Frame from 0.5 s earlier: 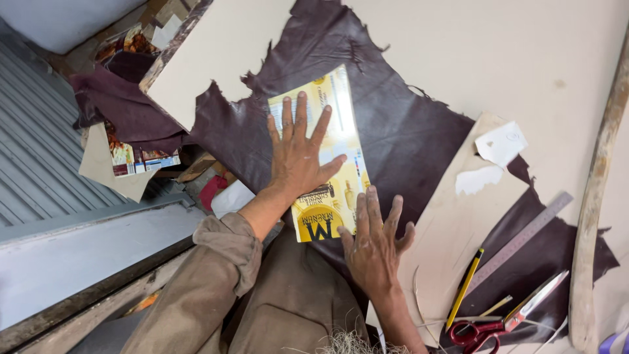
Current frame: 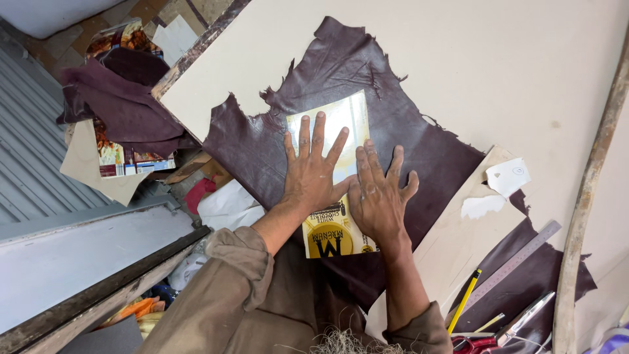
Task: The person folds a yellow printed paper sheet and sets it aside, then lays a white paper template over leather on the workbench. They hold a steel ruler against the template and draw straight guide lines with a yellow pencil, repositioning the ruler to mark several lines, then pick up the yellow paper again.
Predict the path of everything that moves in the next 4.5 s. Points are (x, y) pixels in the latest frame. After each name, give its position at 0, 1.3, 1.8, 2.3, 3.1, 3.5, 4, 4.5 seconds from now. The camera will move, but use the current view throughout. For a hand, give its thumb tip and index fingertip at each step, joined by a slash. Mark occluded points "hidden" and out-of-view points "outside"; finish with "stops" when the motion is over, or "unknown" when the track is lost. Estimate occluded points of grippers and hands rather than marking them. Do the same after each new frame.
yellow printed paper sheet: (332, 177) (343, 176) (342, 179) (339, 179) (337, 179) (339, 180) (343, 179) (345, 171)
yellow pencil: (464, 302) (420, 220) (410, 216) (410, 240) (374, 177) (377, 164) (381, 130) (459, 164)
left hand: (355, 179)/(345, 129) (362, 183)/(354, 129) (365, 187)/(357, 134) (364, 186)/(355, 134) (362, 189)/(357, 133) (361, 188)/(357, 134) (365, 184)/(357, 132) (366, 164)/(360, 117)
right hand: (356, 184)/(364, 152) (412, 204)/(409, 201) (399, 199)/(394, 195) (401, 220)/(395, 215) (368, 161)/(371, 153) (370, 146)/(373, 138) (376, 117)/(378, 110) (363, 228)/(407, 206)

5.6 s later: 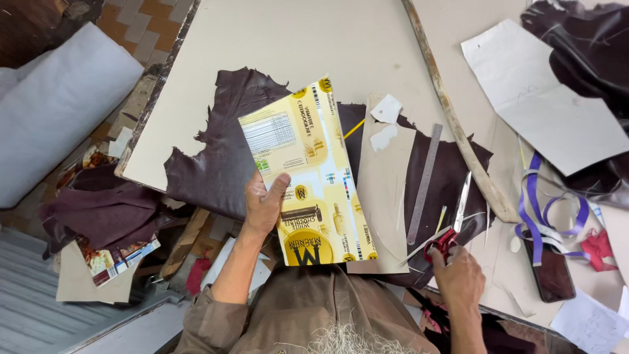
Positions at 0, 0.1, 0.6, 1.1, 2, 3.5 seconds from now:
yellow printed paper sheet: (311, 180) (315, 180) (313, 175) (315, 172) (326, 177) (371, 233)
red-handled scissors: (453, 231) (456, 230) (422, 244) (395, 260) (400, 288) hidden
left hand: (286, 178)/(287, 163) (290, 178)/(291, 164) (288, 176)/(290, 160) (285, 179)/(286, 161) (295, 181)/(296, 163) (344, 214)/(350, 199)
right hand: (435, 248)/(454, 252) (435, 249)/(456, 254) (427, 267)/(411, 266) (377, 282)/(374, 261) (382, 270)/(380, 261) (400, 240)/(409, 225)

